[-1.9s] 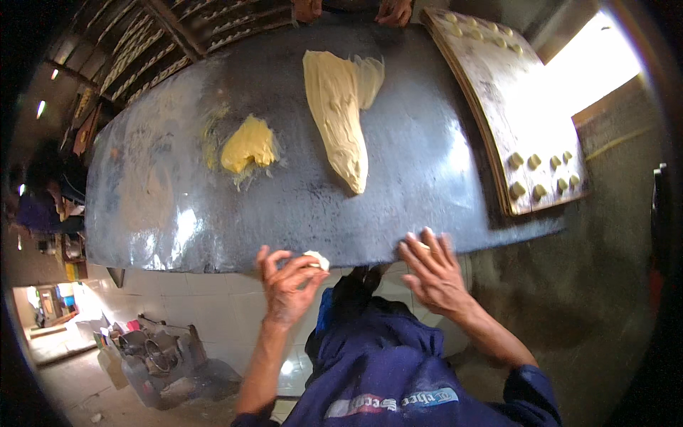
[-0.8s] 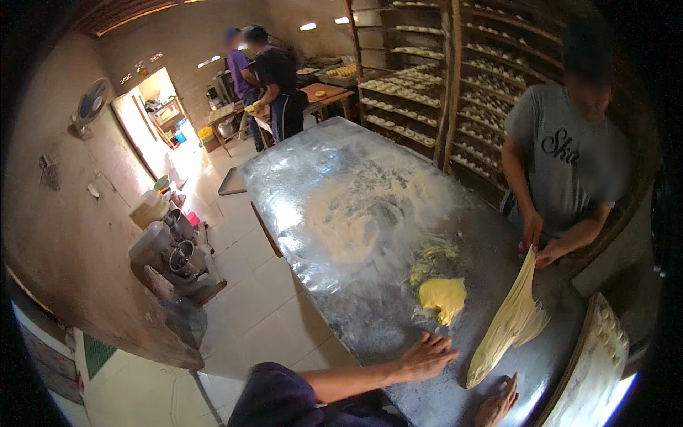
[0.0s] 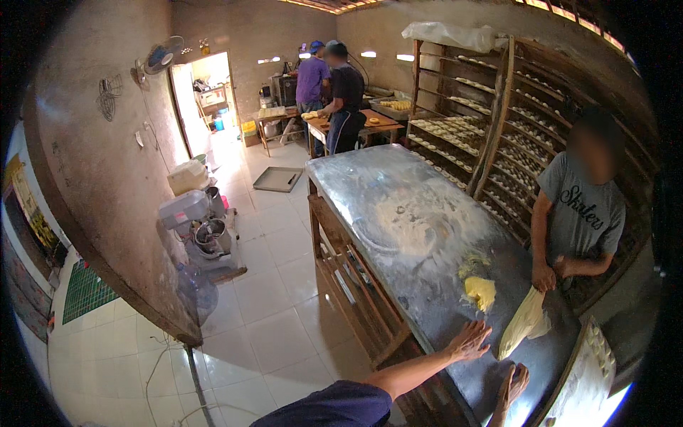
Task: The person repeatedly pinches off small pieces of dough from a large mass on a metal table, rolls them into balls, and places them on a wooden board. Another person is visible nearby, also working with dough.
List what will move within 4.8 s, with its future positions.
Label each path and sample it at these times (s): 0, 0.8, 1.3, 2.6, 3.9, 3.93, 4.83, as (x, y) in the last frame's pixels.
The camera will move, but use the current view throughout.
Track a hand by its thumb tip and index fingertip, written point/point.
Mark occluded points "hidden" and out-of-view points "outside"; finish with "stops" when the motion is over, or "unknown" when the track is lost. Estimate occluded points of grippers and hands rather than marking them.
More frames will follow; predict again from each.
small dough ball: hidden hidden hidden (456, 336) (438, 340) (444, 344) hidden
left hand: (487, 346)/(486, 331) (483, 347)/(486, 330) (472, 348)/(471, 343) (452, 336)/(452, 336) (446, 354)/(449, 353) (446, 351)/(449, 349) unknown
right hand: (514, 368)/(521, 367) (512, 368)/(516, 370) (507, 380)/(514, 380) (478, 383)/(470, 396) (487, 379)/(499, 365) (488, 382)/(499, 368) unknown

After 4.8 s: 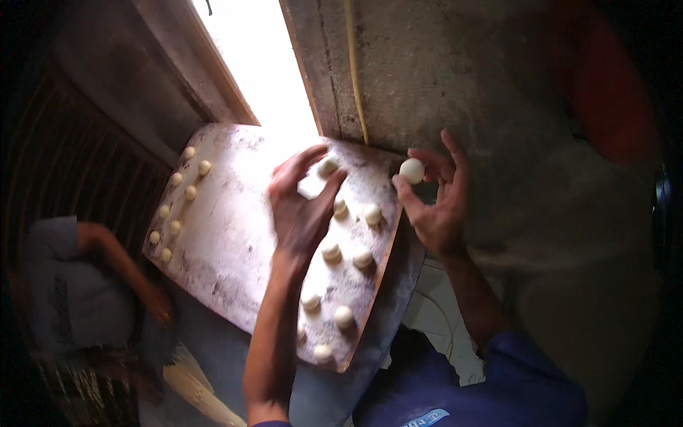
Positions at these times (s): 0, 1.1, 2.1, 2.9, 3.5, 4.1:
large stretched dough mass: (197, 390) (205, 397) (207, 403) (206, 409) stops
small dough ball: (328, 168) (355, 175) stops
small dough ball: (412, 171) (390, 183) stops
small dough ball: hidden hidden (228, 402) outside outside outside
left hand: (341, 183)/(322, 157) outside (219, 414)/(221, 395) outside outside outside
right hand: (389, 199)/(420, 155) outside outside (297, 408)/(267, 405) (293, 409)/(263, 416) (279, 404)/(245, 407)

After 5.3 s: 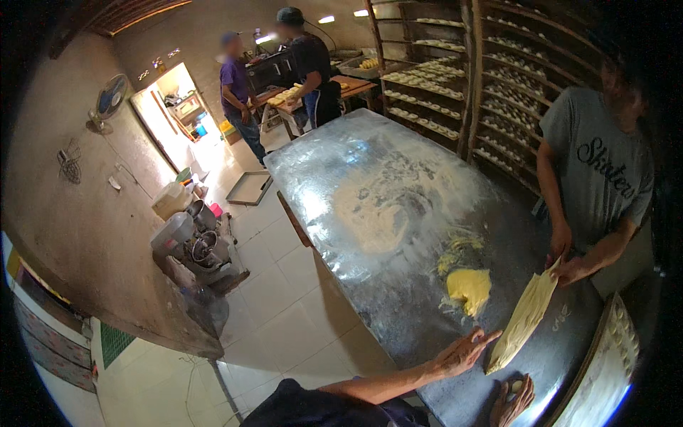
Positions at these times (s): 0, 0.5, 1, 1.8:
small dough ball: (516, 385) (436, 333) (360, 277) (241, 151)
left hand: (486, 344)/(503, 325) (432, 349)/(438, 330) (281, 262)/(285, 251) (211, 188)/(212, 188)
right hand: (516, 382)/(528, 378) (510, 358)/(523, 354) (363, 271)/(363, 268) (240, 151)/(242, 149)

